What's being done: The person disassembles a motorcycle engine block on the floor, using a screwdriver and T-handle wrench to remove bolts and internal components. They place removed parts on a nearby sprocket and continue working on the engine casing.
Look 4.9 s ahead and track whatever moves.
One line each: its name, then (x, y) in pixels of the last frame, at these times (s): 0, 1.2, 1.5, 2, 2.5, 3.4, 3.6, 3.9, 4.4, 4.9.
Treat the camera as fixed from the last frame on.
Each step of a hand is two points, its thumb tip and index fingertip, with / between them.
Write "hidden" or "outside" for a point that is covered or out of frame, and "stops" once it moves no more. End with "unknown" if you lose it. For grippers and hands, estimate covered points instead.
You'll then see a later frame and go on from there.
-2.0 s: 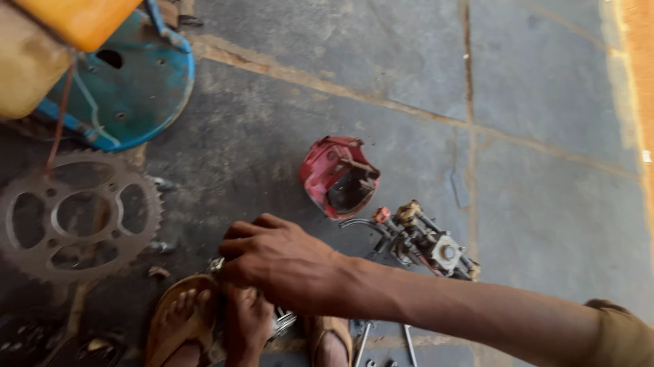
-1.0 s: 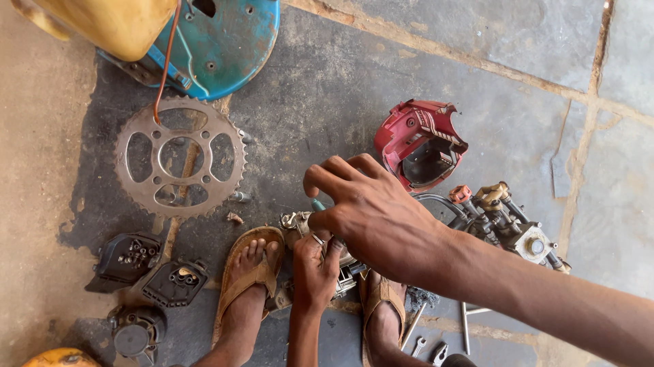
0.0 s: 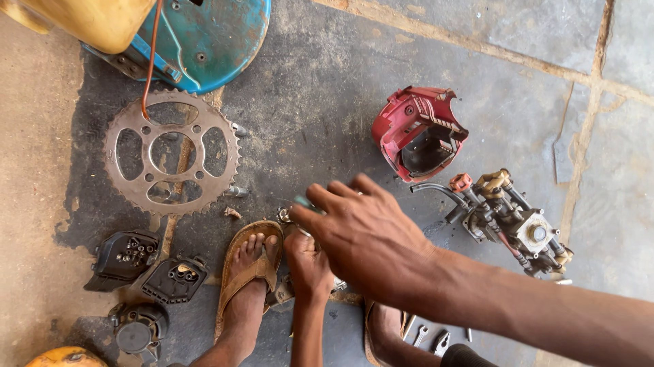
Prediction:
small teal-handled T driver: (304, 203) (316, 204) (317, 195) (315, 194) (320, 181) (339, 168) (335, 173) (336, 178) (353, 199) (362, 244)
boxy silver metal engine cover: (287, 217) (287, 217) (326, 232) (328, 234) (320, 228) (292, 163) (291, 164) (287, 165) (284, 165) (278, 166)
small engine block with round silver casing: (335, 282) (339, 268) (350, 227) stops
left hand: (330, 229)/(330, 221) (339, 221)/(333, 209) (364, 249)/(325, 205) (359, 256)/(332, 211) (344, 248)/(309, 197) (301, 184)/(294, 137) (298, 184)/(293, 137) (293, 182)/(289, 131) (297, 169)/(289, 155) (312, 195)/(299, 180)
right hand: (325, 245)/(301, 212) (311, 226)/(303, 177) (319, 210)/(317, 204) (315, 211)/(314, 204) (322, 197)/(319, 189) (349, 184)/(345, 173) (346, 189)/(340, 175) (348, 194)/(340, 180) (365, 212)/(363, 204) (396, 299)/(369, 281)

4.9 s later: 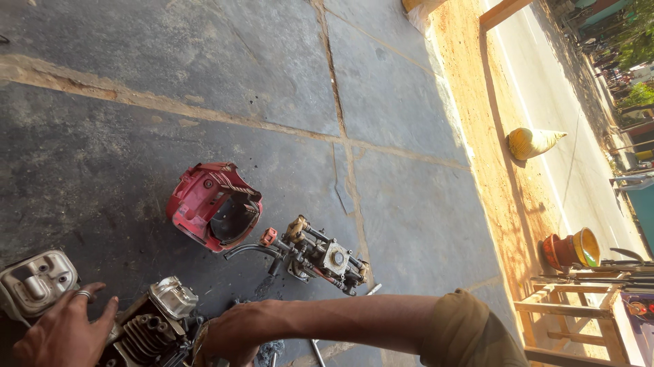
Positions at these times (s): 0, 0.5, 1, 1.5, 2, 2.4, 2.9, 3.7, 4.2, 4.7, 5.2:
small teal-handled T driver: (160, 339) outside outside (453, 300) (426, 337) (413, 342) (394, 366) outside outside outside (173, 351)
small engine block with round silver casing: (146, 331) outside outside outside outside outside outside outside outside outside outside
left hand: (113, 302)/(90, 291) (122, 292)/(108, 291) (124, 305)/(112, 302) outside/(110, 366) outside outside outside (70, 355)/outside (45, 329)/(65, 353) (50, 303)/(64, 331) (37, 301)/(59, 324)
right hand: outside outside outside (428, 326)/(420, 305) outside/(407, 338) outside/(392, 341) outside outside outside outside outside/(176, 347)

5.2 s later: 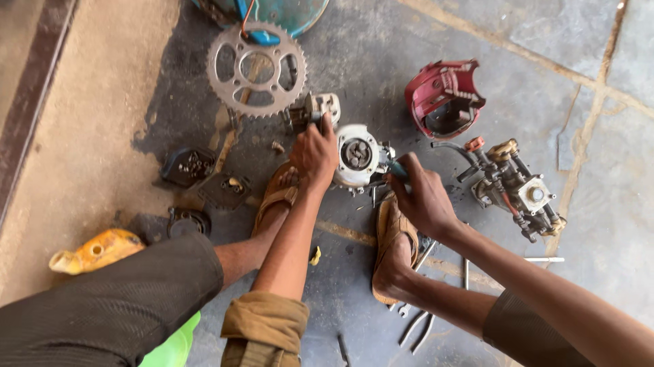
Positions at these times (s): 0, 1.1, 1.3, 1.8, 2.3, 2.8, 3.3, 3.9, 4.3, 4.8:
small teal-handled T driver: (398, 170) (385, 181) (386, 181) (390, 191) (403, 159) (414, 130) (417, 129) (389, 124) (364, 119) (377, 96)
right hand: (389, 179)/(400, 169) (383, 188)/(386, 180) (384, 188)/(391, 184) (389, 201)/(387, 192) (388, 168)/(373, 146) (363, 171)/(358, 137) (372, 174)/(360, 139) (360, 151)/(364, 129) (365, 79)/(366, 82) (364, 91)/(361, 91)

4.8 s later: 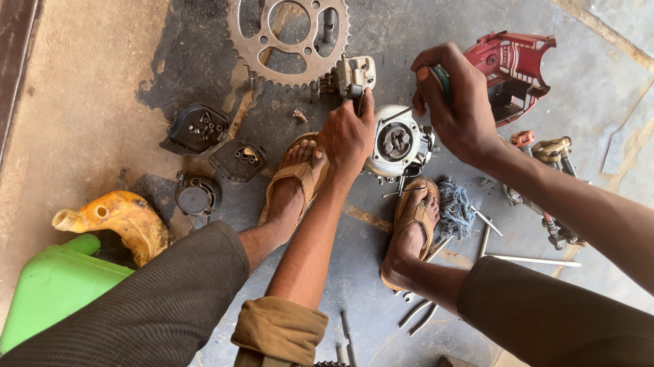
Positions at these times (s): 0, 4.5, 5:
small engine block with round silver casing: (395, 143) hidden (397, 125)
right hand: (422, 73)/(418, 73) outside outside

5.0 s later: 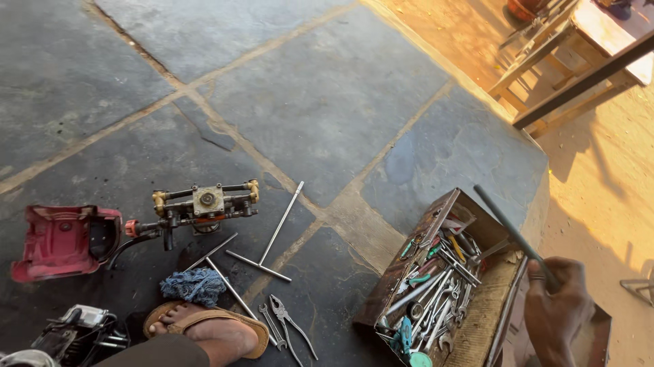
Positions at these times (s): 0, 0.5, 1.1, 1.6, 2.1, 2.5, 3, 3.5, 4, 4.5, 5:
small engine block with round silver casing: (61, 342) (61, 360) (60, 351) (55, 360) (52, 358) (53, 358) (54, 356) (71, 346) (74, 341) stops
long T-handle socket wrench with gray-green grip: (521, 243) (304, 252) (69, 277) outside outside outside outside outside outside outside outside
left hand: (86, 297)/(105, 322) outside outside outside outside outside outside outside/(27, 366) outside/(24, 356) (4, 329)/(23, 346) (3, 327)/(20, 337)
right hand: (538, 267)/(551, 275) (332, 235)/(338, 247) (42, 234)/(88, 236) outside outside outside outside outside outside outside outside

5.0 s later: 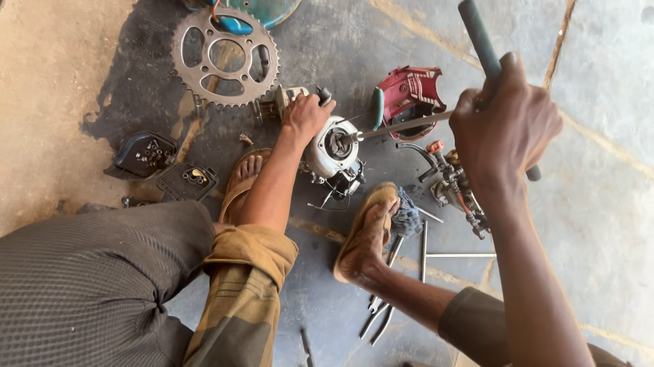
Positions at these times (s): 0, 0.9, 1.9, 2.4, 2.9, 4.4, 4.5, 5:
long T-handle socket wrench with gray-green grip: (434, 118) (397, 159) (427, 106) (423, 113) (435, 107) (423, 132) (422, 130) (426, 114)
right hand: (492, 97)/(495, 94) (396, 129)/(417, 139) (509, 80)/(480, 63) (523, 88)/(483, 82) (508, 110)/(487, 91) (533, 128)/(486, 122) (530, 127)/(482, 122) (476, 92)/(467, 75)

